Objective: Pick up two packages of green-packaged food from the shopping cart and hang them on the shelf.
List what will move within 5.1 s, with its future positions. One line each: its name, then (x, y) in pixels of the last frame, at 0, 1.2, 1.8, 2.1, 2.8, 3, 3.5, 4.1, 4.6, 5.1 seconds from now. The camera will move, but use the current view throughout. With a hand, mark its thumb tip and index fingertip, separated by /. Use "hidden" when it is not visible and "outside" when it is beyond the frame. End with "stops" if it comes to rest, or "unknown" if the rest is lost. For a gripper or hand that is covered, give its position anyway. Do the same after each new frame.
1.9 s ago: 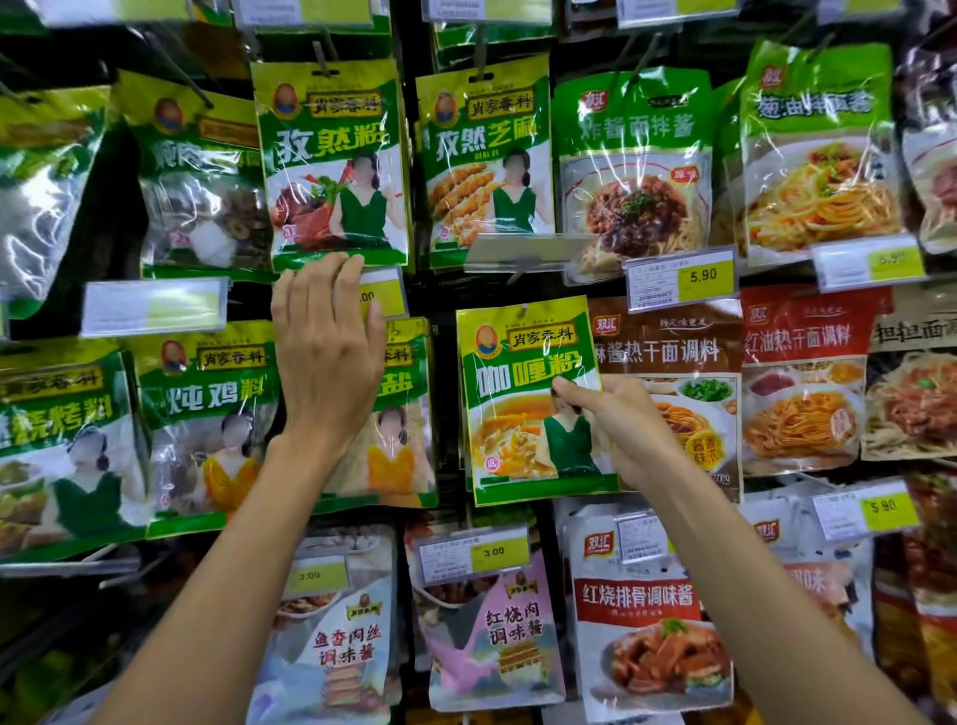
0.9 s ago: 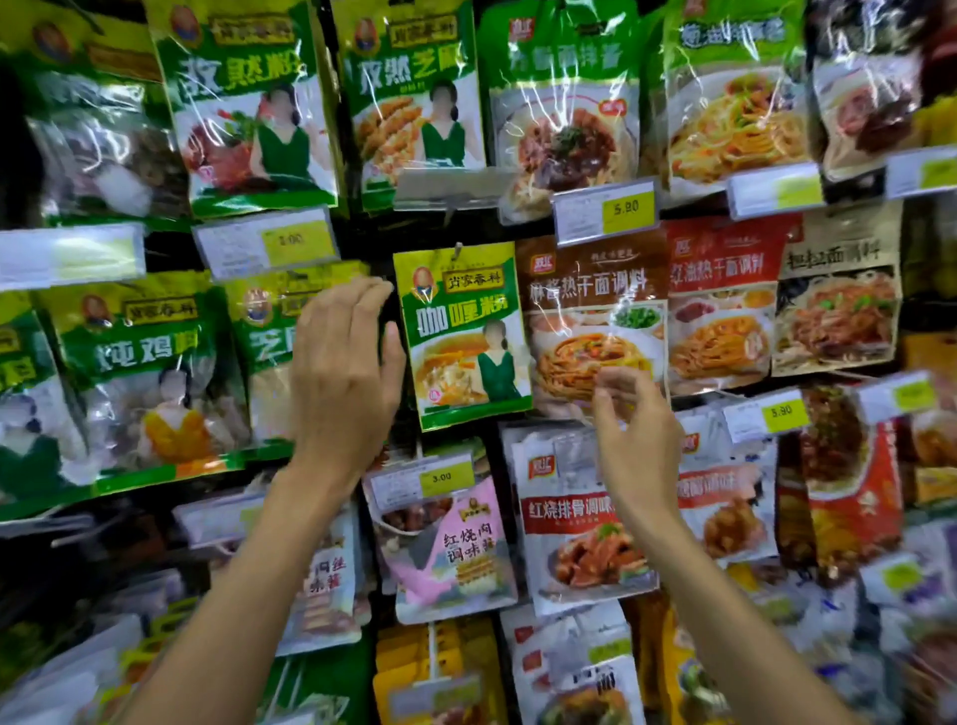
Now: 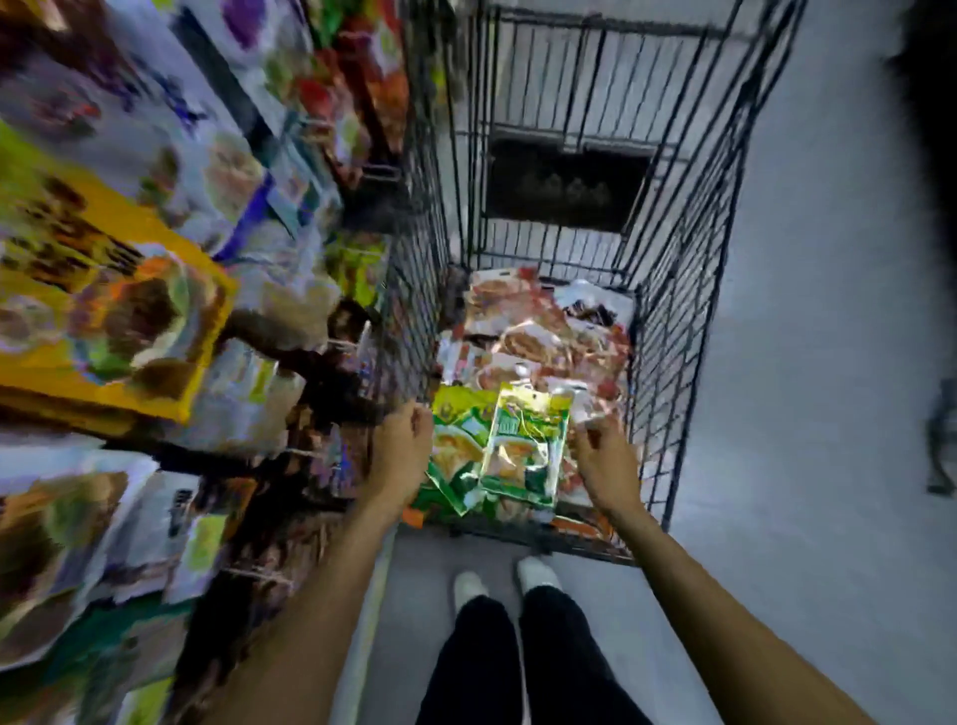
green curry powder packet: (525, 444) (545, 414) (446, 117) hidden hidden hidden hidden hidden hidden hidden
green curry powder packet: (456, 445) (473, 424) (201, 127) hidden hidden hidden hidden hidden hidden hidden
left hand: (424, 413)/(429, 422) (471, 439)/(456, 423) (220, 157)/(209, 224) unknown
right hand: (580, 428)/(574, 445) (557, 442)/(559, 430) (462, 169)/(463, 166) unknown

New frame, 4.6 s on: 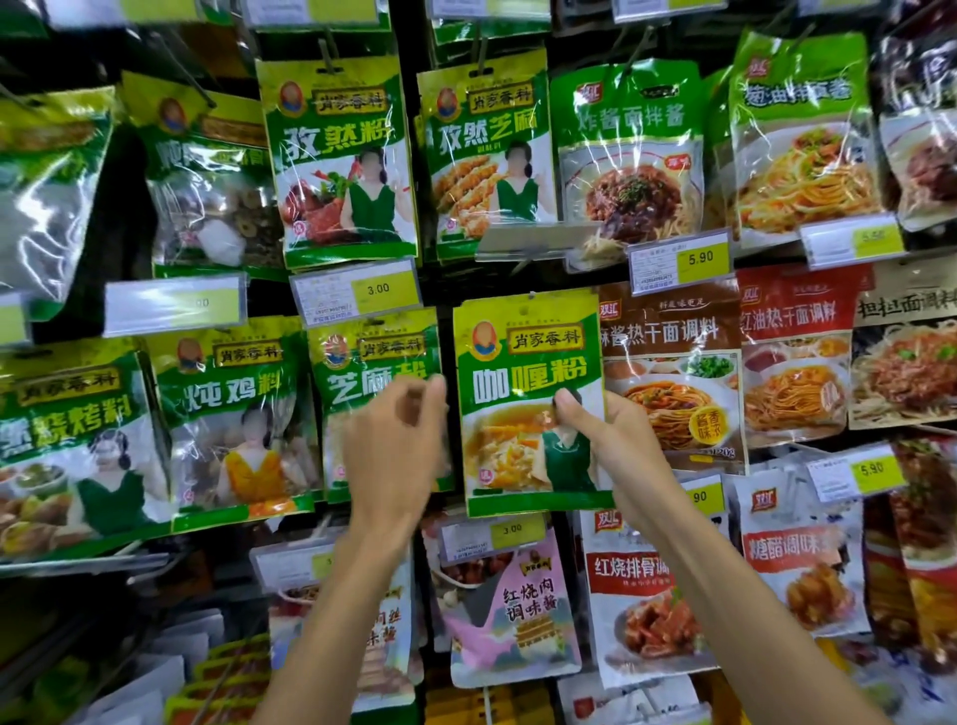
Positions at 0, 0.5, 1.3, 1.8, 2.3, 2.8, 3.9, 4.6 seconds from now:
green curry powder packet: (534, 404) (546, 376) (525, 377) (529, 378) (546, 368) stops
left hand: (441, 375)/(445, 400) (377, 282)/(357, 253) (377, 282)/(357, 253) (380, 281)/(356, 245) (593, 499)/(596, 489) outside outside outside
right hand: (555, 391)/(543, 404) (564, 359)/(560, 382) (548, 360)/(549, 385) (556, 380)/(575, 372) (766, 551)/(750, 537) outside unknown

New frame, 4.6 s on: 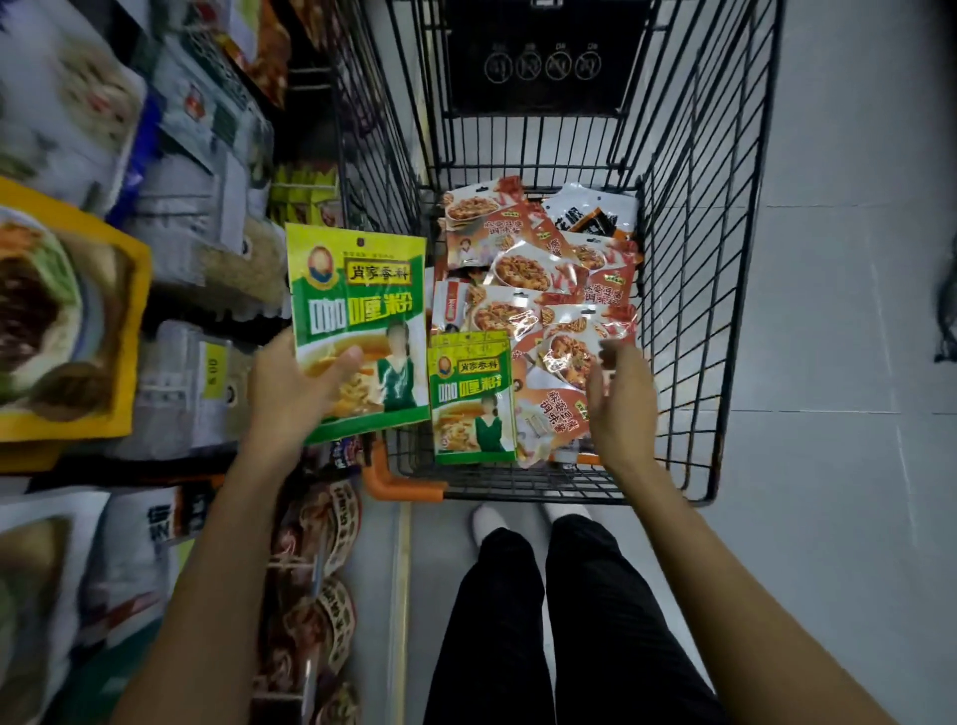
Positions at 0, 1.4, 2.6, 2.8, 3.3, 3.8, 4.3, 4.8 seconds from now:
green curry powder packet: (359, 329) (218, 297) hidden hidden hidden hidden hidden hidden
green curry powder packet: (471, 398) (508, 275) hidden hidden hidden hidden hidden hidden
left hand: (358, 348)/(342, 320) (238, 315)/(225, 306) unknown
right hand: (595, 361)/(603, 346) (539, 277)/(535, 280) unknown

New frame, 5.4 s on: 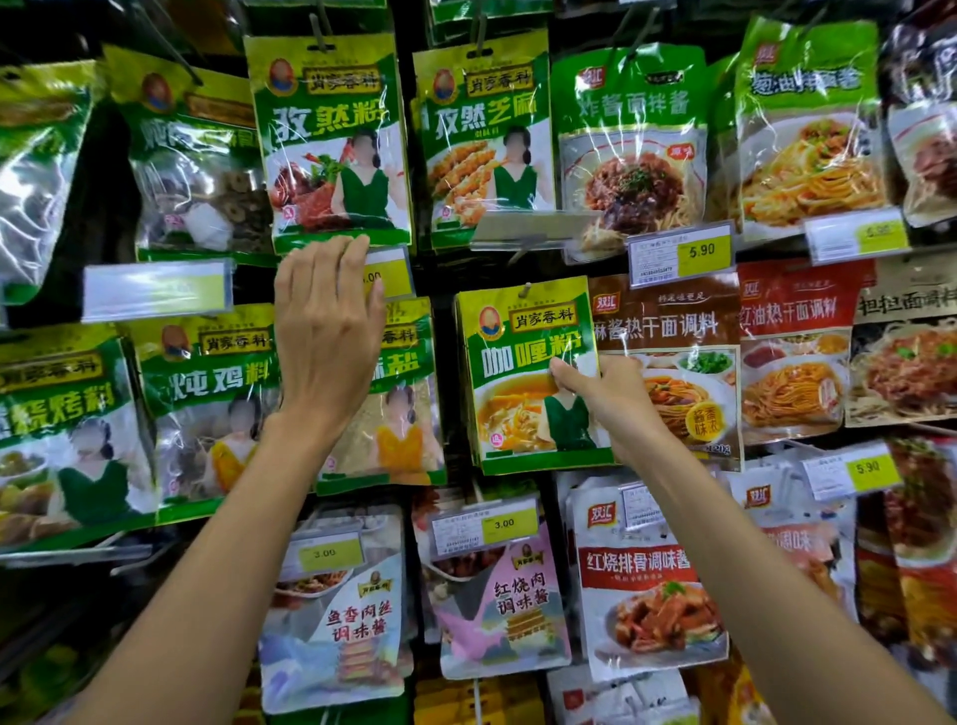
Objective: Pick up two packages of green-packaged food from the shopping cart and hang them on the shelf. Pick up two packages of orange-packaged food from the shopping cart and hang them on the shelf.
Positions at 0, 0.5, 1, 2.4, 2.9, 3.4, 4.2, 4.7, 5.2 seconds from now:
green curry powder packet: (537, 375) (558, 376) stops
green curry powder packet: outside outside outside outside outside outside outside (848, 707) (472, 486)
green curry powder packet: hidden hidden hidden outside outside outside outside outside (720, 500)
left hand: (370, 272)/(348, 238) (513, 405)/(511, 388) outside outside outside outside outside (851, 711)/(814, 663) (476, 504)/(466, 478)
right hand: (550, 357)/(560, 390) (698, 445)/(688, 435) outside unknown

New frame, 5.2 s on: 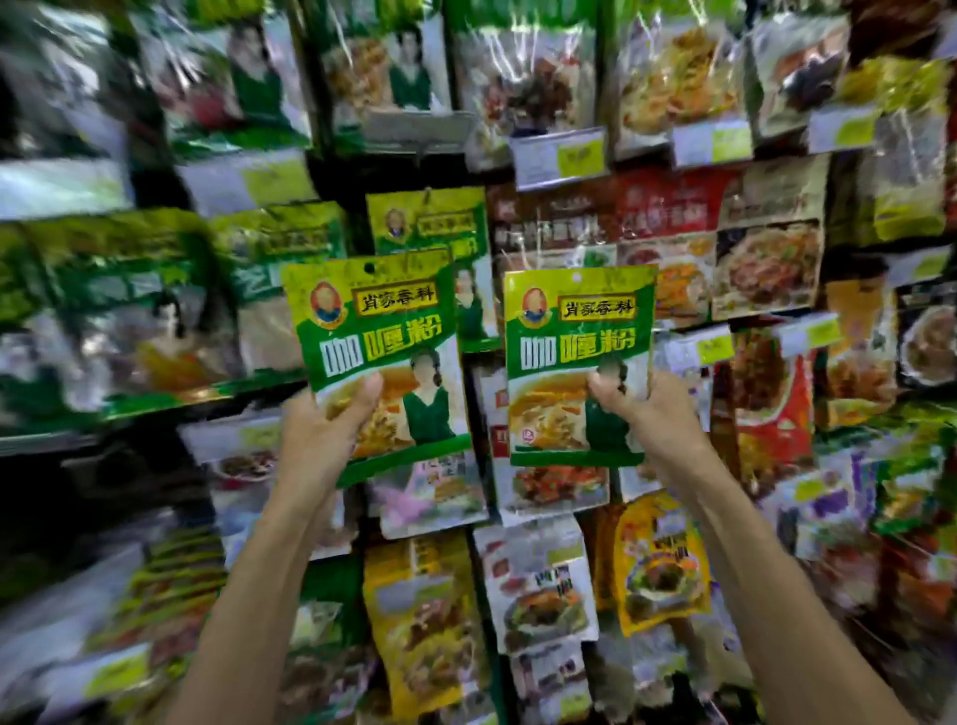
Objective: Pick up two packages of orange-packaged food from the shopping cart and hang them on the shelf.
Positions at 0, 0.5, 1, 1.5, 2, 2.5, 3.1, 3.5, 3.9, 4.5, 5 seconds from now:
green curry powder packet: (378, 363) (248, 313) (258, 304) (286, 305) (393, 299) (435, 282) (440, 277) (441, 277) (433, 283) stops
green curry powder packet: (579, 365) (448, 283) (444, 272) (433, 275) (433, 275) hidden hidden hidden hidden hidden hidden
left hand: (379, 375)/(374, 358) (248, 317)/(236, 303) (262, 310)/(257, 303) (287, 310)/(275, 302) (372, 298)/(369, 308) (271, 180)/(246, 139) (271, 179)/(241, 134) (268, 181)/(239, 135) (269, 187)/(238, 134) (572, 466)/(583, 473) outside
right hand: (588, 373)/(601, 381) (452, 281)/(465, 306) (445, 270)/(457, 277) (474, 285)/(496, 274) (411, 276)/(432, 311) (451, 254)/(457, 289) (453, 261)/(459, 282) (457, 257)/(477, 283) (479, 304)/(500, 283) (715, 518)/(690, 531) outside

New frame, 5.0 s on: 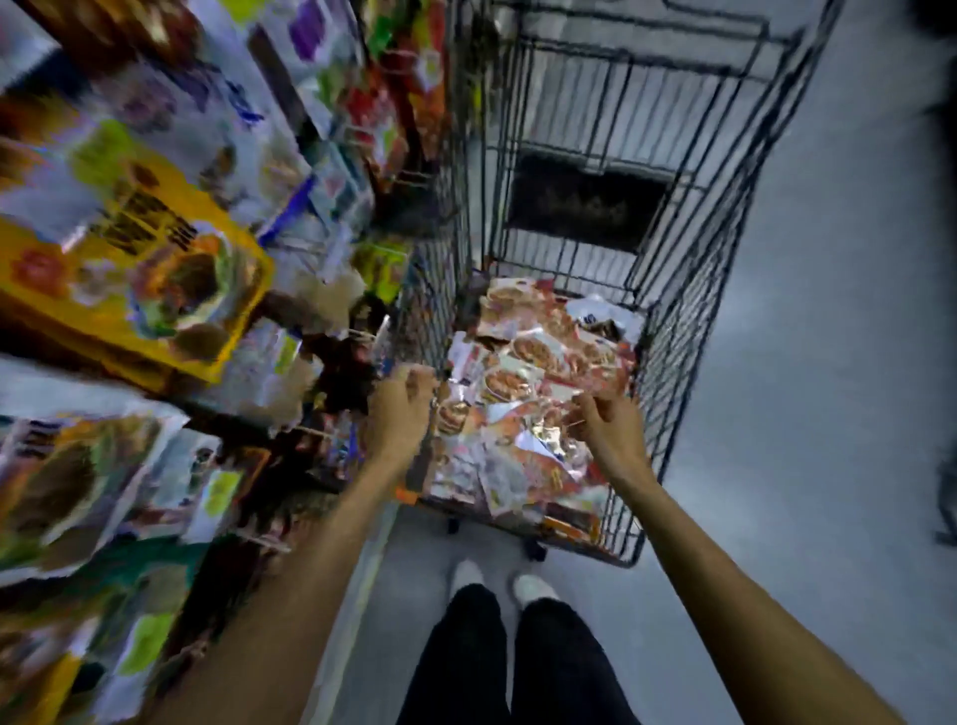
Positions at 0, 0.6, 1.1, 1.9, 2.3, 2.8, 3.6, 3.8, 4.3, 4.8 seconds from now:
orange mapo tofu sauce packet: (501, 395) (501, 395) (506, 393) (494, 402) (484, 399) (460, 351) outside hidden hidden hidden
orange mapo tofu sauce packet: (535, 453) (535, 453) (545, 448) (545, 462) (543, 462) (566, 393) (306, 244) outside hidden hidden
left hand: (419, 372)/(427, 378) (511, 440)/(503, 425) (520, 451)/(502, 428) (477, 426)/(466, 422) (479, 412)/(459, 412) (460, 361)/(446, 369) outside unknown
right hand: (582, 393)/(570, 419) (592, 453)/(594, 458) (591, 452)/(599, 453) (558, 465)/(565, 472) (540, 481)/(550, 481) (567, 404)/(571, 406) (350, 299)/(354, 293) unknown

